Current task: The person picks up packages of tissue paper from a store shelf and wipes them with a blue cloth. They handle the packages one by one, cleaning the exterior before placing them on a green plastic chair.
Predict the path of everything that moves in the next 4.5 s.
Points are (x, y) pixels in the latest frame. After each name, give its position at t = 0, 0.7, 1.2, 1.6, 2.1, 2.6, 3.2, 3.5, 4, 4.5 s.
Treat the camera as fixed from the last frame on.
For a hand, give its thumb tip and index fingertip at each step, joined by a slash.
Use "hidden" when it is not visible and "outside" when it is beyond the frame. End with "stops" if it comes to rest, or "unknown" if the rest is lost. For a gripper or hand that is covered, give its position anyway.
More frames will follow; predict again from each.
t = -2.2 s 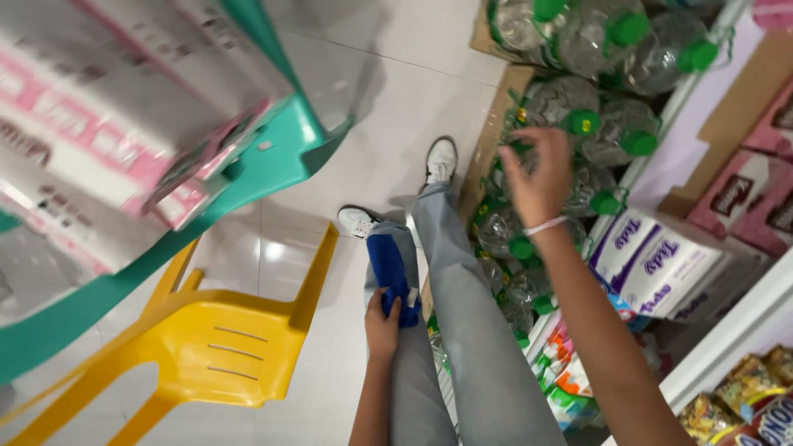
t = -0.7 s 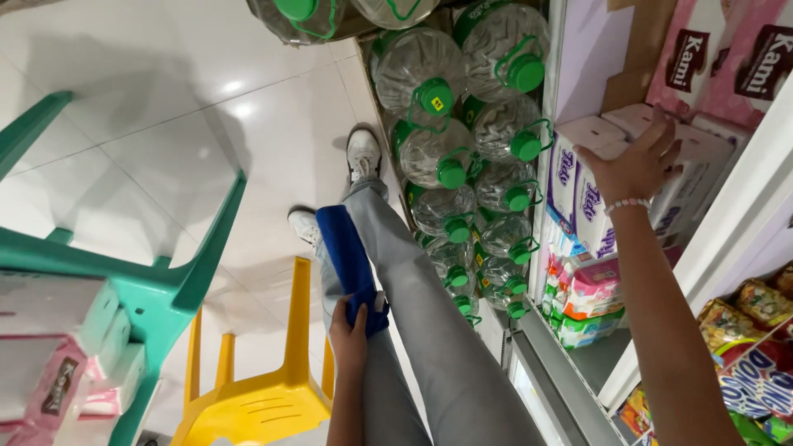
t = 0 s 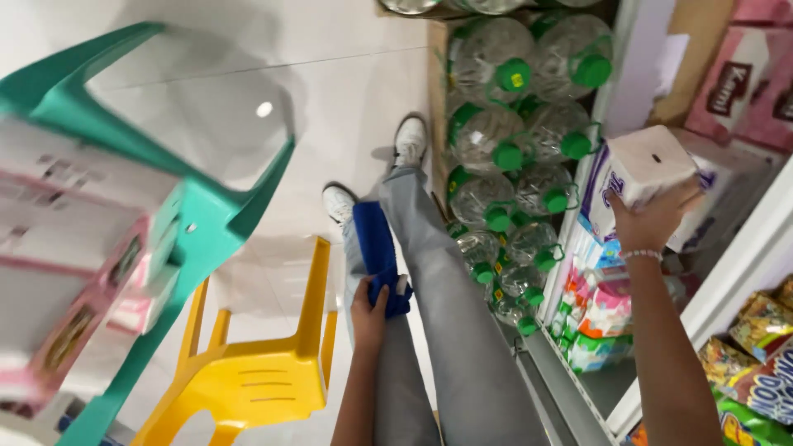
blue cloth: (379, 258) (324, 320) (278, 371) (50, 377) (101, 303) outside (46, 405) (41, 435) (364, 337) (393, 316)
white and purple Tidy tissue pack: (638, 180) outside outside outside outside outside outside outside stops
white and purple Tidy tissue pack: hidden (597, 182) (597, 182) (597, 182) (597, 182) (597, 182) (597, 182) (597, 182) (597, 182) (644, 134)
left hand: (382, 289)/(372, 279) (352, 295)/(345, 289) (249, 357)/(240, 350) outside (27, 317)/(18, 318) outside outside/(0, 366) (18, 422)/outside (362, 373)/(345, 357) (391, 332)/(383, 324)
right hand: (604, 199)/(693, 180) outside outside outside outside outside outside (348, 329)/(351, 307) (541, 235)/(577, 229) (604, 171)/(666, 163)

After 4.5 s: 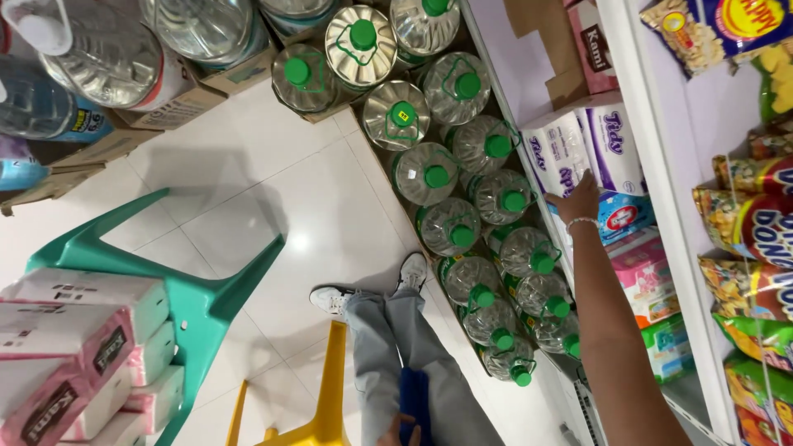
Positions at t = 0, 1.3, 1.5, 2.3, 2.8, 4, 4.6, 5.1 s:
blue cloth: (415, 403) (406, 403) (338, 424) outside outside outside outside outside
white and purple Tidy tissue pack: (556, 156) (431, 217) (302, 322) outside outside outside outside outside
left hand: (418, 421)/(408, 415) (391, 405)/(384, 398) (315, 435)/(310, 428) outside outside outside outside outside
right hand: (543, 196)/(592, 170) (437, 252)/(477, 225) (325, 364)/(356, 312) outside outside outside outside (258, 405)/(244, 368)

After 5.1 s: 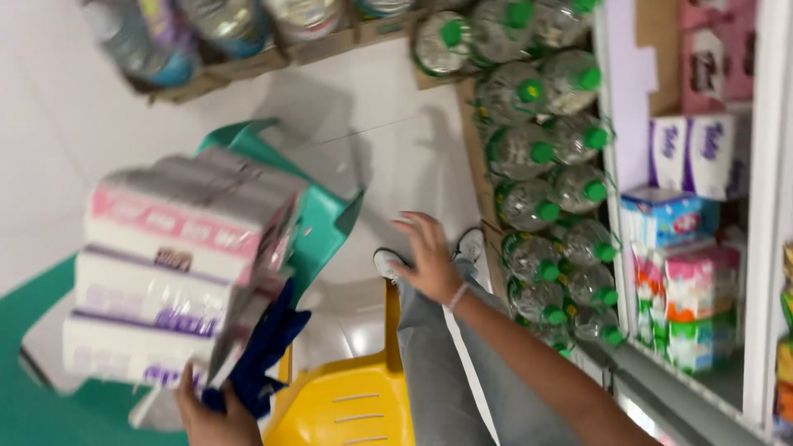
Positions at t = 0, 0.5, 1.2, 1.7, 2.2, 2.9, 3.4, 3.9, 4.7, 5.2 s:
blue cloth: (263, 353) (370, 316) (470, 283) (552, 280) (522, 287) (334, 393) (405, 394) (424, 350) (510, 318) (522, 314)
white and purple Tidy tissue pack: (139, 352) hidden hidden hidden (174, 337) stops
white and purple Tidy tissue pack: (715, 155) (715, 155) (744, 143) (720, 139) (497, 223) (144, 387) (61, 378) (120, 381) stops
white and purple Tidy tissue pack: (670, 154) (670, 154) (670, 154) (670, 154) (670, 154) (670, 154) (670, 154) (670, 154) (670, 154) (724, 120)
right hand: (391, 263)/(396, 222) (658, 223)/(715, 209) (722, 164)/(754, 170) (685, 167)/(756, 173) (529, 256)/(535, 223) (230, 413)/(218, 326) (139, 392)/(139, 320) (469, 261)/(471, 248) (717, 162)/(780, 158) (702, 144)/(778, 118)

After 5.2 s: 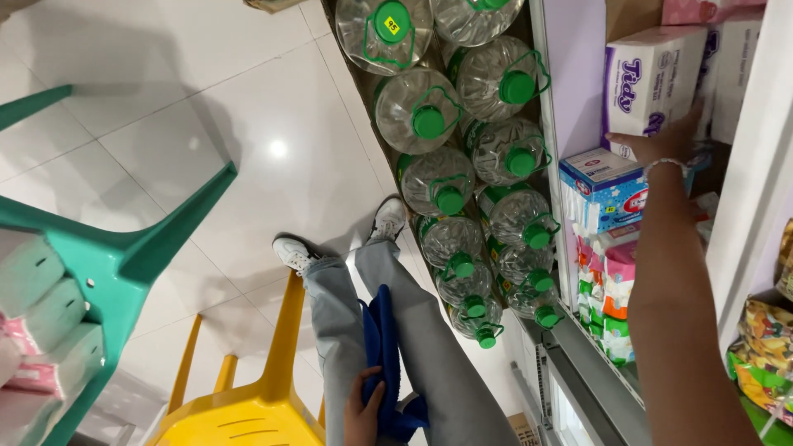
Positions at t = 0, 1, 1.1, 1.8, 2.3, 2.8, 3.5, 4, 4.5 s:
blue cloth: (387, 365) (377, 366) (352, 374) outside outside (211, 431) (365, 363) (528, 264) (581, 160)
white and purple Tidy tissue pack: (654, 87) (509, 174) (424, 247) (163, 369) outside outside hidden hidden hidden
left hand: (380, 383)/(377, 368) (379, 388)/(354, 363) (370, 407)/(324, 367) outside outside/(223, 436) outside/(179, 444) (358, 428)/(324, 386) (360, 374)/(356, 349) (415, 259)/(413, 240)
right hand: (615, 134)/(711, 98) (481, 251)/(525, 212) (414, 338)/(440, 278) outside/(134, 419) outside outside (376, 364)/(378, 340) (545, 250)/(556, 253) (593, 156)/(636, 147)

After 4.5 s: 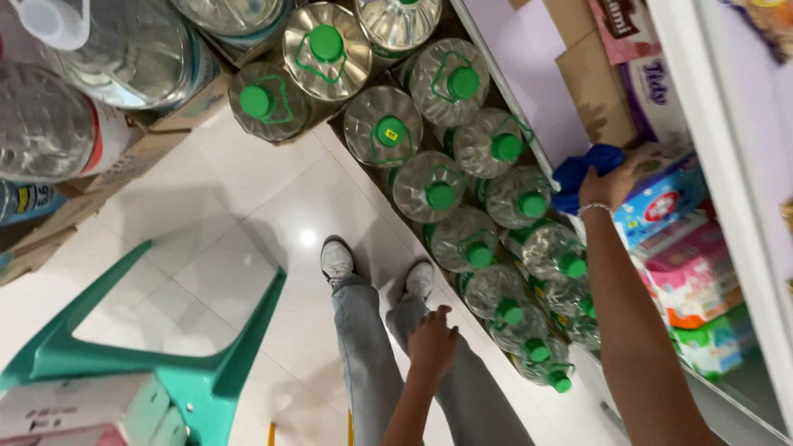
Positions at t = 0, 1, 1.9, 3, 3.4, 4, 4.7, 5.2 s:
blue cloth: (585, 176) (559, 95) (477, 17) (461, 12) (515, 67) (583, 137) (579, 107) (588, 118)
left hand: (455, 328)/(447, 309) (440, 282)/(436, 267) (466, 275)/(466, 263) (451, 273)/(448, 262) (447, 274)/(445, 262) (453, 278)/(452, 267) (462, 277)/(459, 263) (464, 267)/(461, 255)
right hand: (595, 168)/(634, 146) (546, 97)/(583, 78) (470, 41)/(486, 10) (477, 22)/(479, 10) unknown

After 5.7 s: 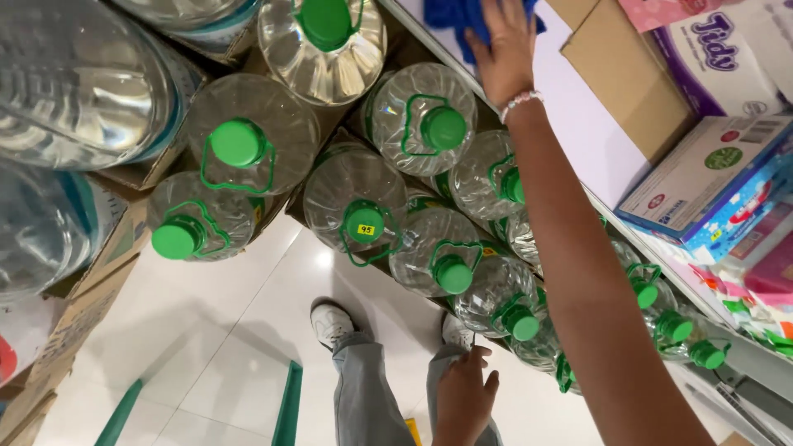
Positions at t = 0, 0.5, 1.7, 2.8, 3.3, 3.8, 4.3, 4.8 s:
blue cloth: (471, 17) (508, 14) (575, 220) outside outside outside outside outside
left hand: (495, 375)/(487, 354) (485, 377)/(491, 351) (464, 401)/(453, 379) outside outside outside outside outside
right hand: (477, 31)/outside outside/(512, 0) (605, 251)/(604, 206) outside outside outside outside outside

